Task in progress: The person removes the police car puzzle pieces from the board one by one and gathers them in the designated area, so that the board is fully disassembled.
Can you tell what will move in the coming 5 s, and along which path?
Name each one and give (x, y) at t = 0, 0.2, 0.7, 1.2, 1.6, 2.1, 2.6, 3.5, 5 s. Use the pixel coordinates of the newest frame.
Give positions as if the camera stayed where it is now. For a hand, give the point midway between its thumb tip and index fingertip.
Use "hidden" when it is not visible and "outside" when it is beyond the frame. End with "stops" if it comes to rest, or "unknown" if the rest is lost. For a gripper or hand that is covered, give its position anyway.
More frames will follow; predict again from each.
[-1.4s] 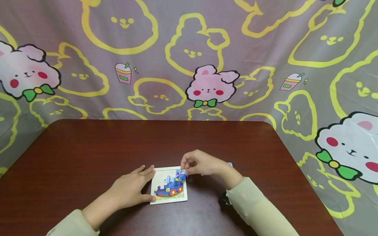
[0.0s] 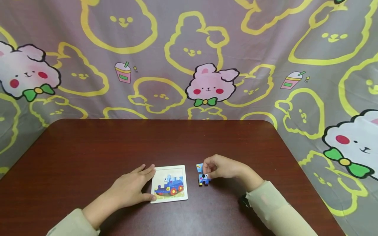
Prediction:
right hand: (207, 177) (208, 179) (209, 177) (198, 175) (181, 177) (170, 178) (168, 181) stops

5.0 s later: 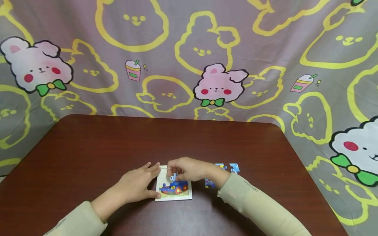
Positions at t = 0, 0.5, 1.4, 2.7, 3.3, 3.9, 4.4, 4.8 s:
blue puzzle piece with eye and yellow badge: (174, 180) (180, 177) (207, 176) (226, 180) stops
right hand: (172, 180) (178, 176) (205, 174) (224, 178) (220, 175) (195, 175) (181, 178) (178, 183)

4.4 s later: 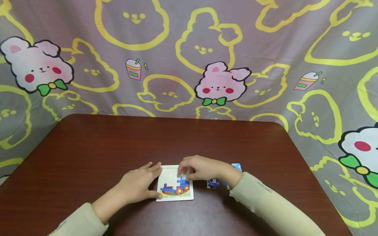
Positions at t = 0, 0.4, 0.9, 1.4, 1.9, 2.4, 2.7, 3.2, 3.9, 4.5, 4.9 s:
blue puzzle piece with car rear: (184, 182) (183, 181) (183, 182) (183, 182) (182, 181) (183, 180) (183, 180) (189, 176) (208, 172) (225, 175) (234, 177)
right hand: (182, 179) (179, 184) (179, 184) (179, 184) (179, 183) (180, 181) (179, 180) (185, 175) (204, 172) (221, 174) (230, 176)

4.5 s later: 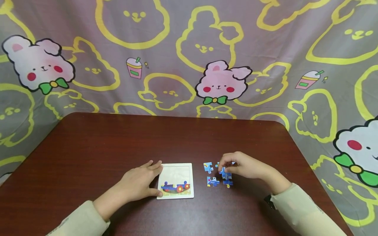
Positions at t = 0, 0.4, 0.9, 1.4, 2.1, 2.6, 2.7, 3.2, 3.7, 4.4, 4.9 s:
blue puzzle piece with car rear: (226, 173) (234, 175) (243, 179) stops
right hand: (221, 172) (230, 175) (239, 178) (239, 177) (231, 173) (205, 173) (199, 174) (175, 180) (169, 184) stops

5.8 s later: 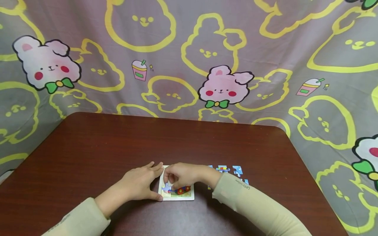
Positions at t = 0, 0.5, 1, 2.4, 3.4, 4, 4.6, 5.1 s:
corner puzzle piece with car bumper: (167, 189) (167, 188) (166, 189) (199, 187) (214, 201) stops
right hand: (169, 187) (167, 187) (166, 187) (197, 184) (213, 198) (214, 193) (200, 187) (183, 187)

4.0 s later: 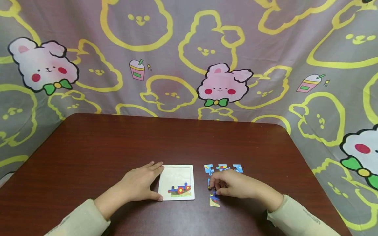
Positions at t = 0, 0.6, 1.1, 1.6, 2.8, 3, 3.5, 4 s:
right hand: (214, 192) (200, 186) (183, 187) (180, 190) (180, 190) (179, 190) stops

